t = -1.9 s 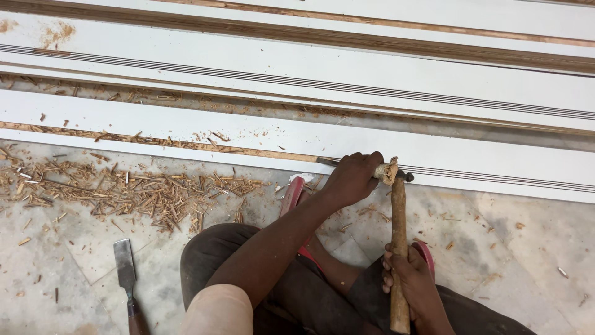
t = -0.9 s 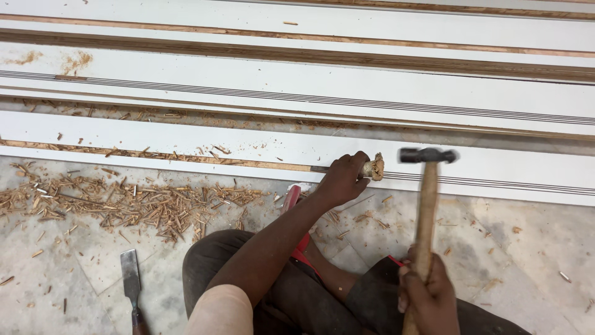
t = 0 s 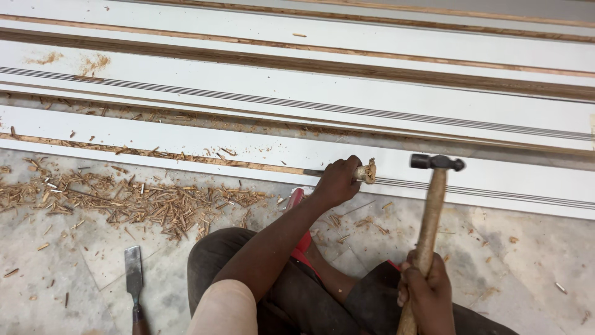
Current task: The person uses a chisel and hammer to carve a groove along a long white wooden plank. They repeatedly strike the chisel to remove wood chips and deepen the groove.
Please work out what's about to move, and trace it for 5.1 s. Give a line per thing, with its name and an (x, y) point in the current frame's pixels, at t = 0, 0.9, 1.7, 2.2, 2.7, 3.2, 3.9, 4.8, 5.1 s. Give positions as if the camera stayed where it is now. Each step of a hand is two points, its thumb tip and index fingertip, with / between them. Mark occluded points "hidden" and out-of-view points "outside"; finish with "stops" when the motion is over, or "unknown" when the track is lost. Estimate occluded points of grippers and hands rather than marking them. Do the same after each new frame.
ball-peen hammer with wooden handle: (429, 233) (429, 223) (384, 233) (394, 232) (387, 236) (380, 242) (442, 226) (392, 246) (390, 245)
chisel with frayed pale handle: (342, 173) (334, 170) (328, 169) (328, 170) (329, 170) (322, 174) (331, 171) (345, 161) (344, 160)
left hand: (358, 183)/(358, 168) (350, 176)/(347, 161) (345, 177)/(343, 162) (342, 178)/(340, 164) (345, 179)/(343, 167) (342, 180)/(340, 169) (347, 179)/(346, 166) (371, 165)/(366, 151) (365, 164)/(355, 153)
right hand: (406, 266)/(409, 257) (406, 262)/(410, 250) (370, 264)/(374, 256) (379, 261)/(381, 251) (375, 260)/(381, 254) (368, 266)/(371, 259) (409, 259)/(413, 247) (378, 258)/(381, 254) (376, 255)/(379, 254)

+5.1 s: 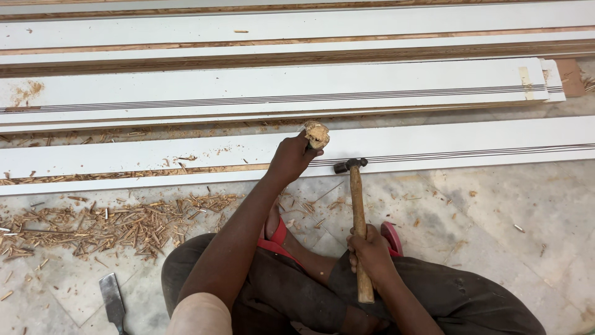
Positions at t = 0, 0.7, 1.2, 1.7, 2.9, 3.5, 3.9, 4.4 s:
ball-peen hammer with wooden handle: (360, 223) (359, 223) (361, 224) (391, 196) (391, 213) (398, 211) (383, 215) (382, 211)
chisel with frayed pale handle: (303, 151) (310, 152) (311, 145) (320, 150) (319, 149) (324, 147) (323, 147) (316, 145)
left hand: (323, 151)/(312, 142) (327, 154)/(320, 137) (329, 147)/(316, 143) (335, 154)/(325, 148) (333, 155)/(327, 146) (333, 156)/(329, 147) (329, 154)/(327, 147) (323, 151)/(320, 144)
right hand: (348, 237)/(352, 235) (347, 236)/(352, 235) (350, 237)/(355, 236) (376, 233)/(387, 219) (391, 232)/(397, 221) (389, 231)/(390, 223) (371, 235)/(372, 226) (369, 228)/(371, 224)

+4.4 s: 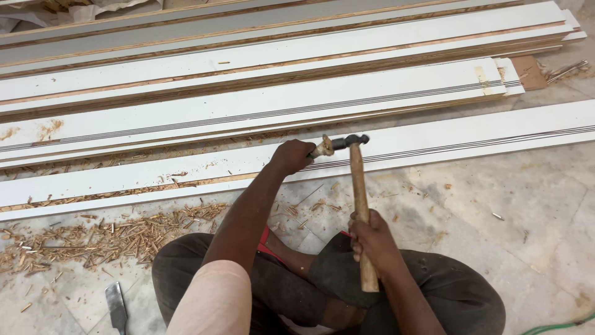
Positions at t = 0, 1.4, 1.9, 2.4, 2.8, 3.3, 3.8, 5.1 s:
ball-peen hammer with wooden handle: (362, 207) (378, 190) (371, 193) (391, 167) (390, 175) (365, 197) (356, 208) (346, 212)
chisel with frayed pale handle: (306, 155) (294, 150) (283, 155) (284, 158) (295, 158) (304, 158) (304, 162) (295, 159)
left hand: (313, 160)/(310, 155) (308, 155)/(302, 149) (299, 155)/(291, 153) (300, 158)/(291, 155) (308, 162)/(301, 156) (312, 162)/(309, 156) (309, 164)/(307, 158) (305, 165)/(302, 158)
right hand: (350, 223)/(354, 220) (366, 213)/(366, 204) (360, 218)/(361, 207) (370, 215)/(380, 204) (371, 210)/(379, 203) (353, 219)/(361, 215) (345, 226)/(349, 224) (336, 231)/(341, 227)

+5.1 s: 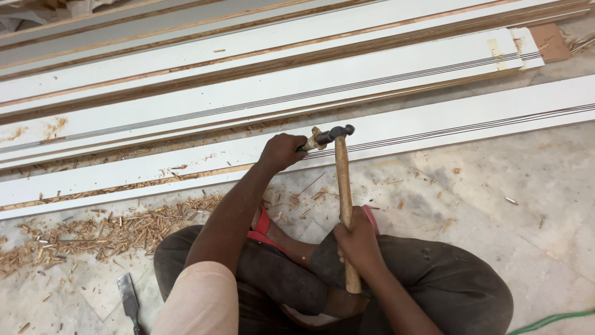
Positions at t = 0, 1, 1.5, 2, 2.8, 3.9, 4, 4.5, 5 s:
ball-peen hammer with wooden handle: (346, 204) (380, 182) (407, 164) (374, 177) (398, 169) (355, 189) (359, 191) (383, 175) (360, 180)
chisel with frayed pale handle: (297, 150) (290, 147) (291, 151) (283, 153) (293, 148) (277, 146) (285, 147) (291, 149) (291, 149)
left hand: (307, 155)/(304, 148) (303, 153)/(297, 146) (301, 155)/(297, 148) (294, 156)/(289, 150) (303, 153)/(298, 146) (289, 152)/(280, 147) (296, 152)/(288, 147) (301, 154)/(296, 146) (301, 154)/(296, 148)
right hand: (335, 224)/(341, 219) (365, 203)/(369, 196) (382, 203)/(387, 190) (359, 205)/(363, 196) (376, 203)/(381, 190) (344, 210)/(350, 206) (347, 210)/(352, 207) (361, 208)/(367, 198) (343, 207)/(351, 202)

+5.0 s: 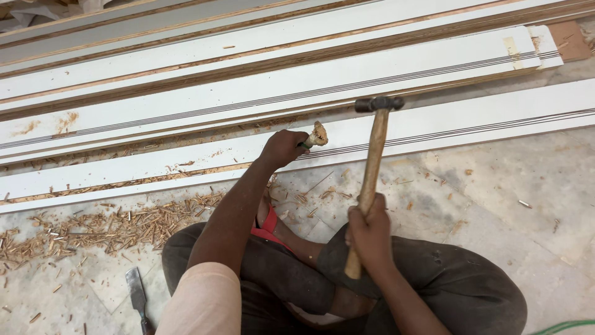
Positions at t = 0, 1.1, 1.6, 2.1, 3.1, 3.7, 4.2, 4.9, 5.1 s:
ball-peen hammer with wooden handle: (370, 181) (372, 185) (369, 179) (349, 193) (394, 193) (357, 206) (356, 207) (356, 204) (362, 183)
chisel with frayed pale handle: (299, 146) (294, 142) (300, 143) (303, 143) (277, 147) (298, 145) (307, 141) (307, 131) (310, 137)
left hand: (309, 152)/(304, 145) (306, 147)/(300, 140) (312, 147)/(308, 140) (314, 147)/(309, 141) (291, 146)/(284, 141) (313, 144)/(305, 133) (320, 141)/(310, 141) (321, 132)/(315, 128) (322, 138)/(317, 135)
right hand: (351, 207)/(360, 203) (359, 206)/(364, 200) (356, 205)/(362, 194) (341, 217)/(348, 211) (378, 209)/(380, 207) (346, 221)/(352, 219) (345, 219)/(353, 220) (345, 217)/(351, 219) (349, 210)/(355, 202)

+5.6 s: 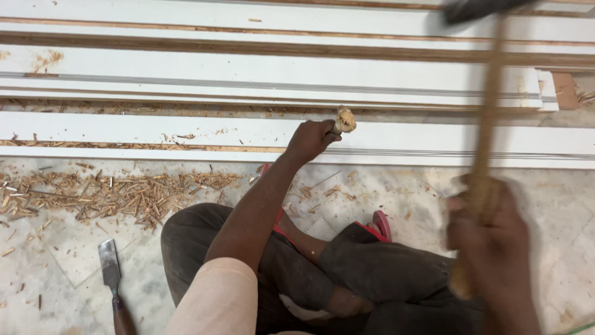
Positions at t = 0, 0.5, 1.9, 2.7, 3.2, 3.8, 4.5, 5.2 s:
ball-peen hammer with wooden handle: (484, 144) (464, 166) (419, 177) (386, 191) (368, 203) (386, 190) (378, 194) (413, 177)
chisel with frayed pale handle: (328, 133) (326, 136) (330, 137) (324, 139) (289, 142) (310, 129) (320, 138) (319, 140)
left hand: (341, 137)/(333, 133) (339, 141)/(333, 137) (334, 143)/(332, 137) (326, 144)/(325, 141) (291, 142)/(295, 140) (320, 137)/(316, 131) (325, 145)/(322, 138) (324, 146)/(321, 139)
right hand: (457, 209)/(466, 190) (447, 207)/(453, 191) (401, 206)/(403, 197) (373, 205)/(376, 205) (358, 213)/(360, 216) (373, 204)/(374, 204) (370, 209)/(374, 205) (388, 199)/(392, 196)

